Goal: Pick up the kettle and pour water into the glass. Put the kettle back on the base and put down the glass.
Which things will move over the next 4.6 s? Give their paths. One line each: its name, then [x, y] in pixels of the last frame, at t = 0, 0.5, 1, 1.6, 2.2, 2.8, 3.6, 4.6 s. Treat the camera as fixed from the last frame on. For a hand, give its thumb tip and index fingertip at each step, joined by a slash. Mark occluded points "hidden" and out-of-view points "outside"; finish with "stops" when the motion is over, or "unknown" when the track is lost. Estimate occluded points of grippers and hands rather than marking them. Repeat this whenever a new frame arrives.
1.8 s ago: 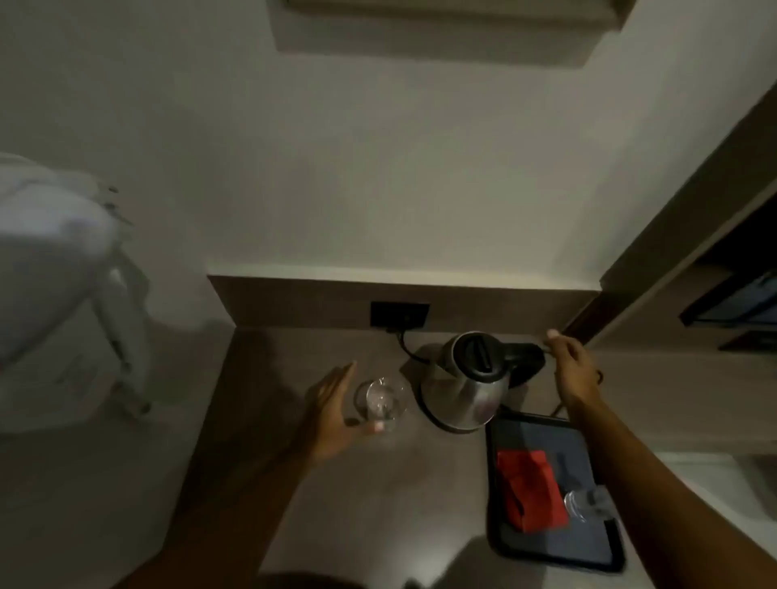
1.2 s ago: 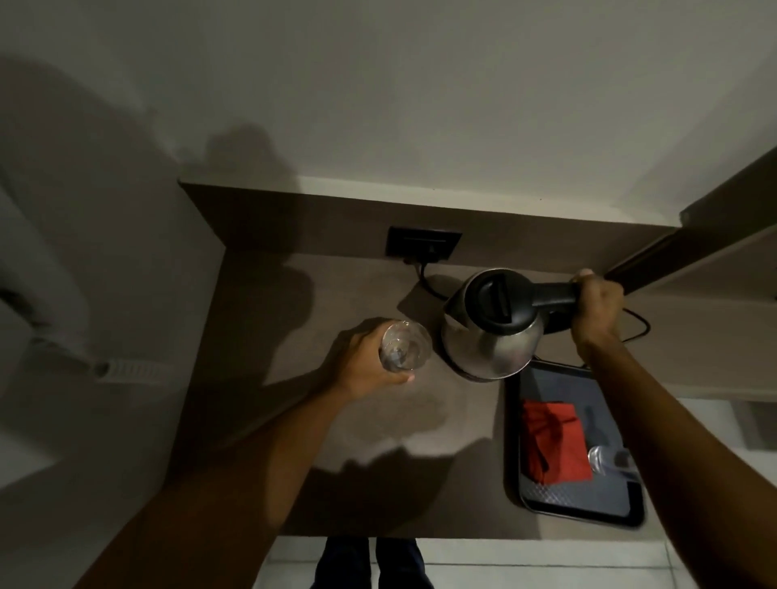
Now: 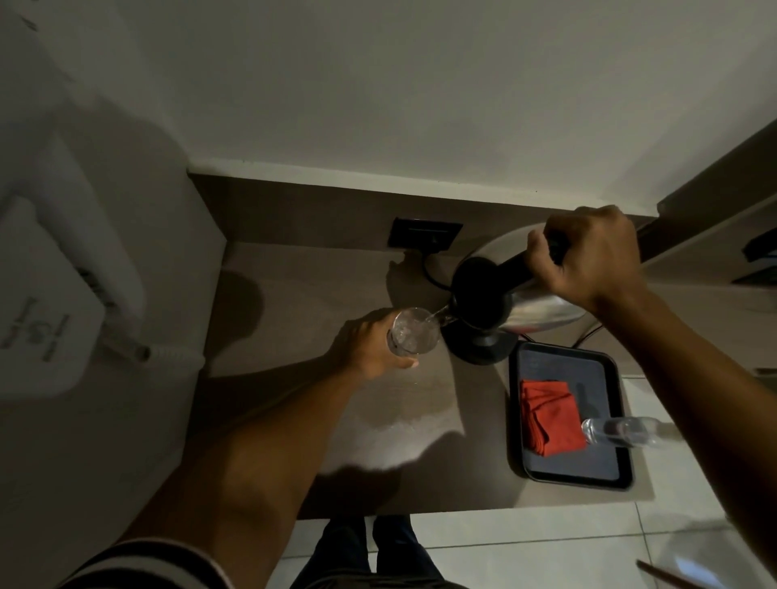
steel electric kettle: [518, 285] [536, 274] [551, 267] [527, 284] [495, 309] [506, 311] stops
red rag: [552, 418] [552, 418] [552, 418] [552, 418] [552, 418] [552, 418] [552, 418] [545, 396]
left hand: [420, 362]/[404, 310] [421, 364]/[404, 310] [419, 361]/[402, 309] [422, 364]/[402, 312] [422, 365]/[407, 309] [419, 364]/[406, 309] [422, 367]/[406, 310] [336, 392]/[310, 351]
right hand: [535, 224]/[551, 258] [549, 205]/[576, 238] [556, 192]/[588, 224] [541, 220]/[561, 251] [579, 264]/[562, 286] [585, 276]/[567, 285] [572, 310]/[590, 290] [530, 416]/[557, 397]

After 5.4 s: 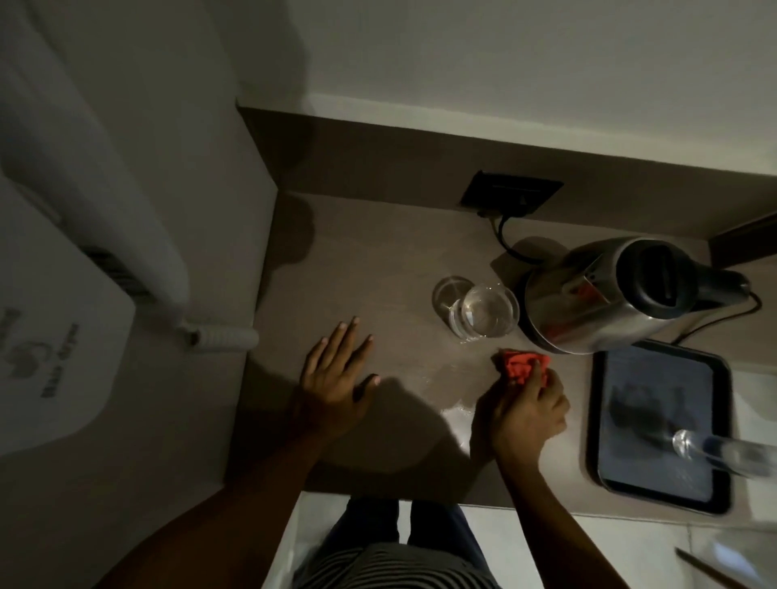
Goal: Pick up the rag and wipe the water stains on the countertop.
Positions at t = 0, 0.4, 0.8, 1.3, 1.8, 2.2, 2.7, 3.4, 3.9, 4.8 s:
red rag: [524, 368] [385, 461] [454, 377] [489, 407] [469, 414] [363, 466] [482, 411] [496, 356] [489, 387] [459, 442]
left hand: [375, 374]/[368, 337] [356, 358]/[358, 335] [363, 365]/[359, 341] [347, 394]/[342, 364] [355, 392]/[352, 354] [355, 389]/[352, 350] [356, 385]/[351, 348] [358, 384]/[350, 350] stops
right hand: [506, 394]/[538, 372] [396, 491]/[386, 451] [443, 408]/[464, 371] [488, 433]/[504, 393] [480, 422]/[469, 423] [380, 489]/[369, 459] [482, 442]/[497, 405] [477, 382]/[508, 350] [488, 406]/[490, 376] [455, 473]/[460, 435]

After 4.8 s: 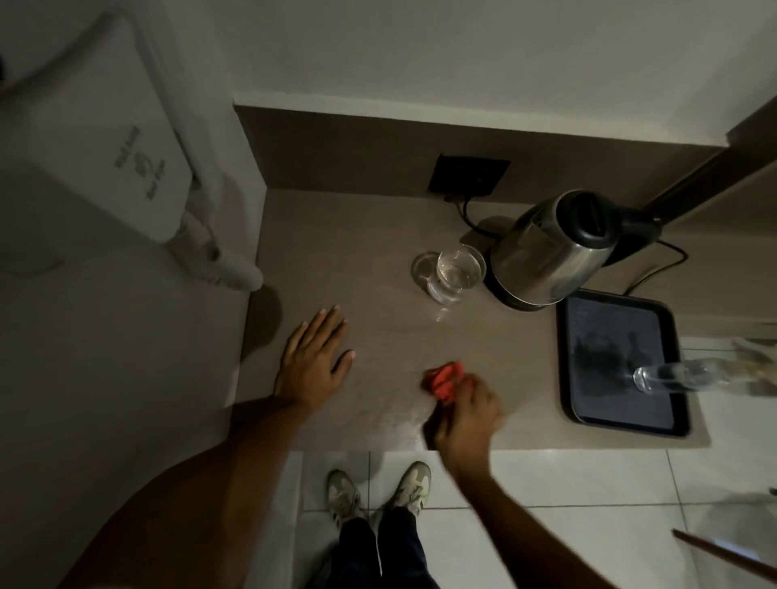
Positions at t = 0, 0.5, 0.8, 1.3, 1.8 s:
red rag: [446, 383] [513, 350] [392, 427] [385, 378] [542, 367]
right hand: [445, 416]/[447, 385] [512, 382]/[531, 358] [401, 440]/[387, 418] [386, 419]/[388, 375] [551, 368]/[550, 355]

